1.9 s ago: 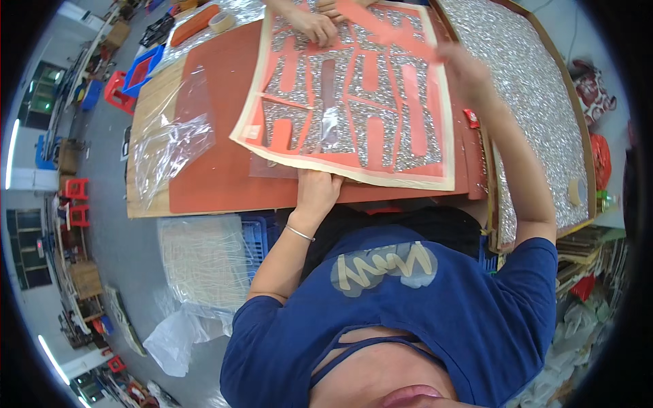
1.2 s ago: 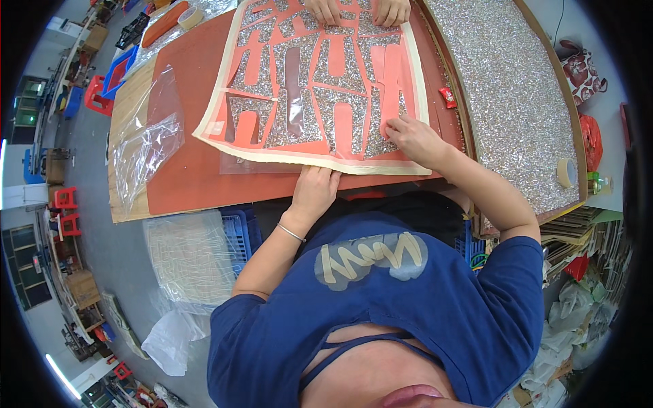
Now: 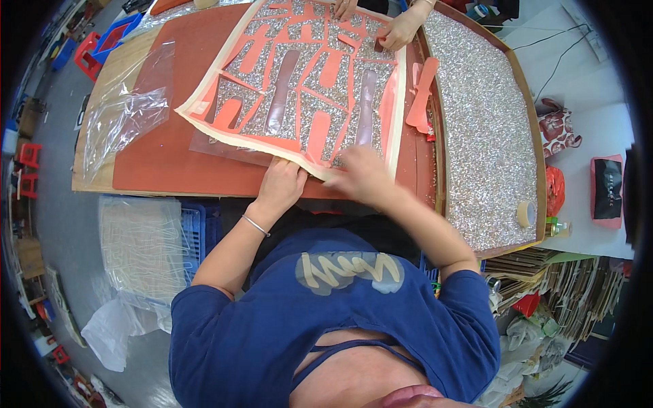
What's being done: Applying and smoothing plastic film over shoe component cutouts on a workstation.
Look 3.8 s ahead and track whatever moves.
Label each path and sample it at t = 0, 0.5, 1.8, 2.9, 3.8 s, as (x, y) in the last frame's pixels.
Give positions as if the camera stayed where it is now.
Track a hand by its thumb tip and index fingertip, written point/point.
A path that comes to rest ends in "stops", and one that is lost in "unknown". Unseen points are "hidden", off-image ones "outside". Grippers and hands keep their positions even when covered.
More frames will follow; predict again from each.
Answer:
pink stencil with cream border: (306, 82) (354, 42) (298, 87) (325, 84) (379, 81)
clear sheet with rhinestone shapes: (301, 92) (293, 95) (294, 93) (287, 88) (281, 94)
left hand: (303, 171)/(303, 160) (300, 172)/(301, 162) (341, 157)/(341, 134) (340, 133)/(329, 111) (327, 130)/(313, 104)
right hand: (334, 178)/(341, 153) (438, 65)/(436, 74) (340, 93)/(340, 92) (363, 35)/(363, 30) (462, 56)/(456, 52)

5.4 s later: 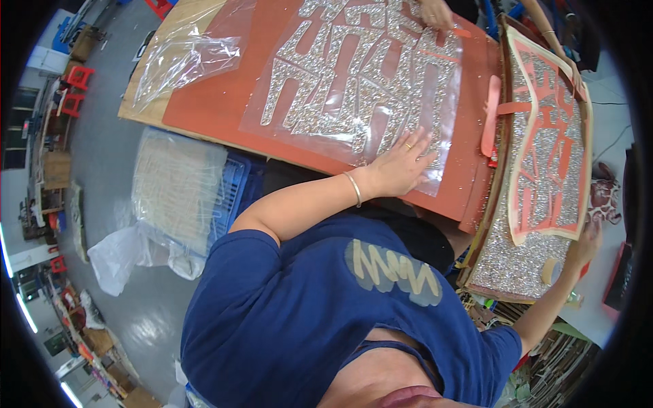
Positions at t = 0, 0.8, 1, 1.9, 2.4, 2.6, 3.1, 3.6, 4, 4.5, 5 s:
pink stencil with cream border: (548, 138) (549, 158) (551, 167) (540, 165) (542, 158) (547, 149) (546, 152) (552, 153) (549, 157) (553, 158) (563, 170)
clear sheet with rhinestone shapes: (357, 76) (374, 92) (376, 82) stops
left hand: (428, 179)/(438, 151) (321, 151)/(312, 127) (323, 148)/(316, 128) (403, 194)/(401, 169) (410, 192)/(413, 170) (386, 178)/(385, 170) (286, 127)/(284, 111) (284, 125)/(282, 108) (289, 120)/(283, 102) (273, 99)/(267, 100) (262, 34)/(250, 32)
right hand: (591, 248)/(596, 244) (502, 239)/(504, 236) (501, 238)/(502, 237) (502, 240)/(504, 238) (505, 237)/(507, 238) (507, 235)/(509, 236) (507, 234)/(509, 236) (510, 233)/(512, 235) (511, 234)/(514, 235) (516, 235)/(515, 242) (522, 217)/(530, 214)

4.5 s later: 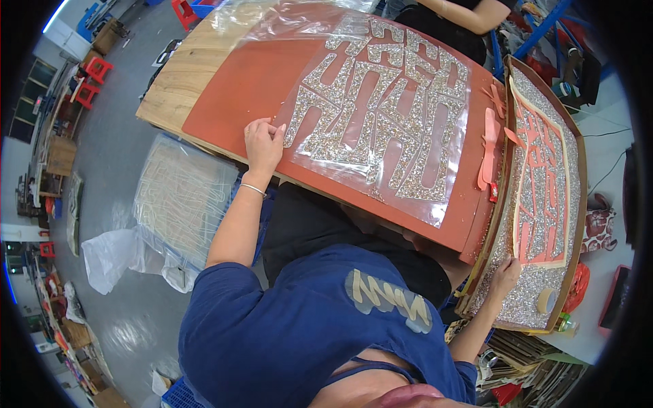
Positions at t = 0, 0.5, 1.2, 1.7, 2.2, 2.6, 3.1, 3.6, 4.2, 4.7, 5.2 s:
clear plastic cover film: (291, 15) (291, 15) (291, 15) (453, 35) (421, 72) (426, 64) (388, 63) (435, 56) (464, 82) (416, 87) (403, 102)
left hand: (281, 129)/(274, 129) (277, 64)/(263, 61) (383, 12)/outside (364, 21)/(358, 21) (339, 66)/(332, 76) (348, 61)/(340, 65) (321, 64)/(317, 61) (285, 81)/(278, 86) (402, 42)/(433, 42) (322, 101)/(333, 92) (300, 143)/(299, 136)
right hand: (509, 255)/(508, 262) (515, 236)/(521, 234) (540, 65)/(536, 63) (521, 105)/(516, 97) (485, 138)/(478, 133) (493, 124)/(479, 123) (458, 88)/(467, 68) (476, 97)/(475, 98) (457, 207)/(459, 207) (450, 207)/(456, 191) (456, 220)/(458, 218)

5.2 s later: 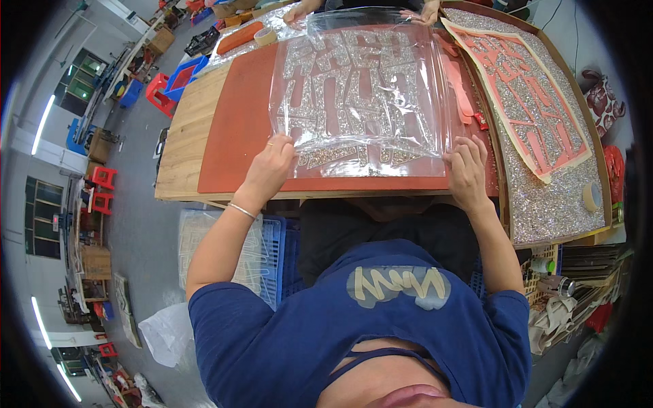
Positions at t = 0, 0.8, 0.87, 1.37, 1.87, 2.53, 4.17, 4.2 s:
clear plastic cover film: (362, 90) (365, 104) (364, 105) (363, 129) (359, 128) (359, 140) (352, 117) (353, 117)
left hand: (291, 159)/(287, 154) (279, 146)/(283, 153) (275, 145)/(279, 154) (258, 165)/(263, 168) (280, 179)/(282, 181) (270, 208)/(276, 194) (273, 186)/(271, 175) (274, 186)/(271, 176)
right hand: (451, 159)/(451, 156) (457, 175)/(451, 167) (455, 180)/(449, 173) (460, 203)/(455, 198) (470, 181)/(460, 169) (470, 191)/(466, 185) (435, 181)/(431, 172) (433, 181)/(430, 173)

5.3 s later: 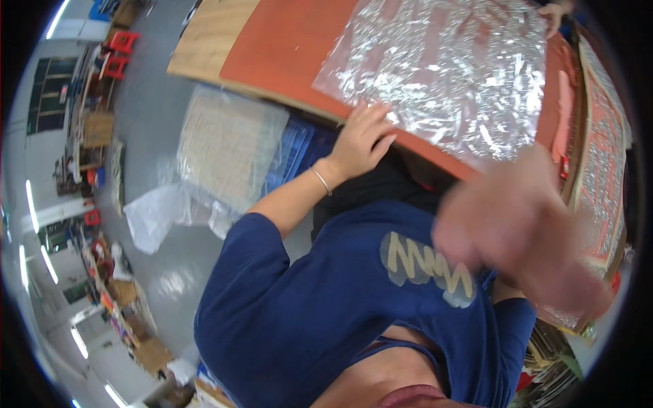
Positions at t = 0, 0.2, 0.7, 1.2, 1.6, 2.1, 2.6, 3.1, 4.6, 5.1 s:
clear sheet with shoe-part outlines: hidden hidden (237, 146) (227, 157) (232, 152) (185, 84) (447, 78) (447, 61) (474, 57) (476, 56)
left hand: (385, 139)/(383, 122) (321, 151)/(312, 138) (281, 150)/(264, 142) (298, 171)/(279, 157) (280, 167)/(277, 167) (196, 59)/(196, 61) (454, 209)/(481, 203) (407, 145)/(431, 136) (453, 156)/(458, 126) (455, 152)/(459, 121)
right hand: (487, 214)/(467, 201) (521, 265)/(506, 257) (506, 305)/(483, 294) (538, 320)/(512, 317) (549, 345)/(524, 347) (590, 250)/(549, 275) (537, 158)/(511, 149) (519, 129)/(522, 113) (487, 119)/(495, 99) (473, 140)/(488, 112)

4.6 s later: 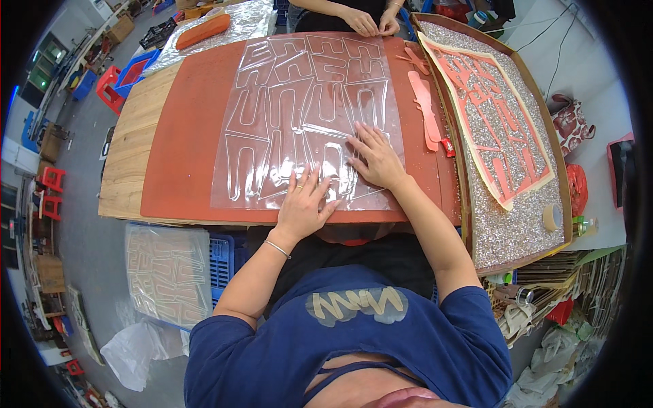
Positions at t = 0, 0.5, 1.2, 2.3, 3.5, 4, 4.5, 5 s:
left hand: (338, 205)/(330, 180) (338, 201)/(330, 175) (334, 202)/(325, 180) (336, 204)/(325, 180) (336, 202)/(327, 181) (338, 203)/(326, 178) (336, 202)/(324, 183) (297, 118)/(280, 97)
right hand: (353, 159)/(352, 138) (351, 181)/(353, 151) (366, 199)/(363, 185) (364, 198)/(360, 184) (366, 196)/(361, 183) (365, 113)/(368, 101) (356, 103)/(362, 87) (364, 104)/(367, 89)

